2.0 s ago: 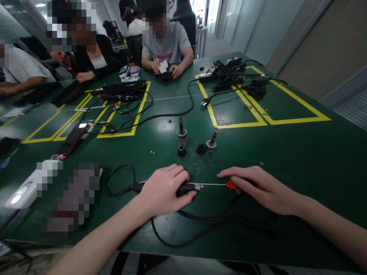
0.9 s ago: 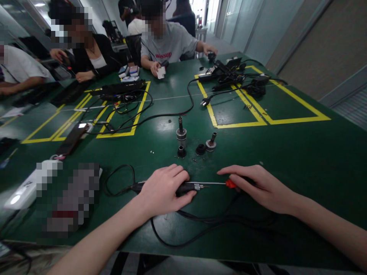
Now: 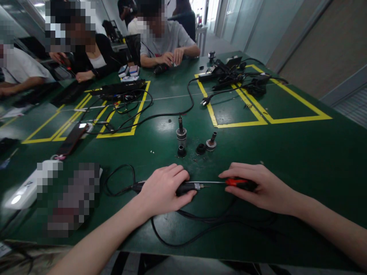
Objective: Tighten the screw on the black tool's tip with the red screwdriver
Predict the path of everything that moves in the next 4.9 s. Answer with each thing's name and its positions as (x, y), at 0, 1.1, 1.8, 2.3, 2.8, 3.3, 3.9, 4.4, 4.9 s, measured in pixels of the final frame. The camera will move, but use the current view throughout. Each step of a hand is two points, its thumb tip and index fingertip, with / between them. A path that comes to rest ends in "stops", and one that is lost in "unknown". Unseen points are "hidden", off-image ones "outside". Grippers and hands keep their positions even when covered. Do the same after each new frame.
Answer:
left hand: (193, 191)/(185, 187) (194, 191)/(185, 187) (194, 191)/(185, 187) (192, 191)/(184, 187) (192, 192)/(184, 187) (194, 190)/(185, 186) (194, 188)/(186, 185) (194, 188)/(187, 185) (193, 190)/(193, 185)
right hand: (225, 185)/(218, 181) (226, 181)/(220, 184) (225, 178)/(218, 184) (227, 179)/(219, 185) (226, 178)/(220, 186) (225, 180)/(219, 182) (224, 182)/(219, 185) (224, 185)/(219, 186) (223, 185)/(218, 187)

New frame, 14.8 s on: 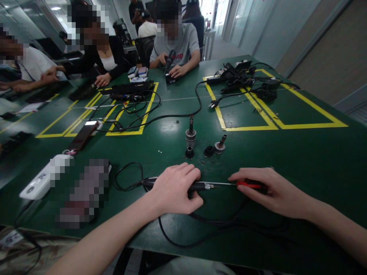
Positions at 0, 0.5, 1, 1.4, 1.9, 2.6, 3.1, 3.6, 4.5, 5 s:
left hand: (193, 193)/(194, 186) (193, 193)/(193, 186) (193, 193)/(193, 186) (193, 194)/(194, 187) (194, 194)/(194, 187) (193, 193)/(193, 186) (203, 193)/(191, 186) (202, 188)/(192, 187) (201, 189)/(191, 187) (198, 190)/(189, 185)
right hand: (237, 184)/(227, 184) (236, 187)/(228, 184) (236, 187)/(227, 185) (238, 188)/(228, 181) (236, 187)/(228, 181) (237, 185)/(229, 182) (236, 190)/(226, 184) (234, 192)/(228, 190) (235, 184)/(225, 191) (231, 180)/(221, 183)

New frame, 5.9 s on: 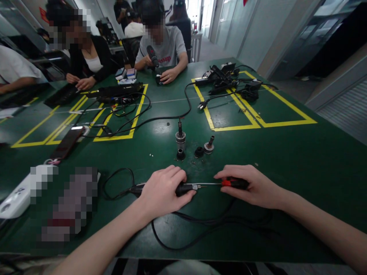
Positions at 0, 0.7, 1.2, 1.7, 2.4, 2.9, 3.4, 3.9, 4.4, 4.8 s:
black corded tool with metal tip: (167, 189) (173, 185) (174, 184) (173, 183) (170, 185) (169, 185) (169, 187) (173, 186) stops
left hand: (192, 189)/(182, 187) (196, 186)/(188, 184) (196, 185)/(188, 184) (199, 185)/(191, 181) (191, 185)/(188, 178) (185, 187)/(185, 184) (193, 186)/(184, 184) stops
right hand: (221, 185)/(214, 181) (226, 179)/(222, 186) (227, 177)/(224, 184) (227, 178)/(221, 183) (223, 182)/(219, 185) (228, 181)/(212, 185) (227, 179)/(219, 184) (227, 179)/(220, 183) (226, 179)/(222, 184) (229, 182)/(222, 180)

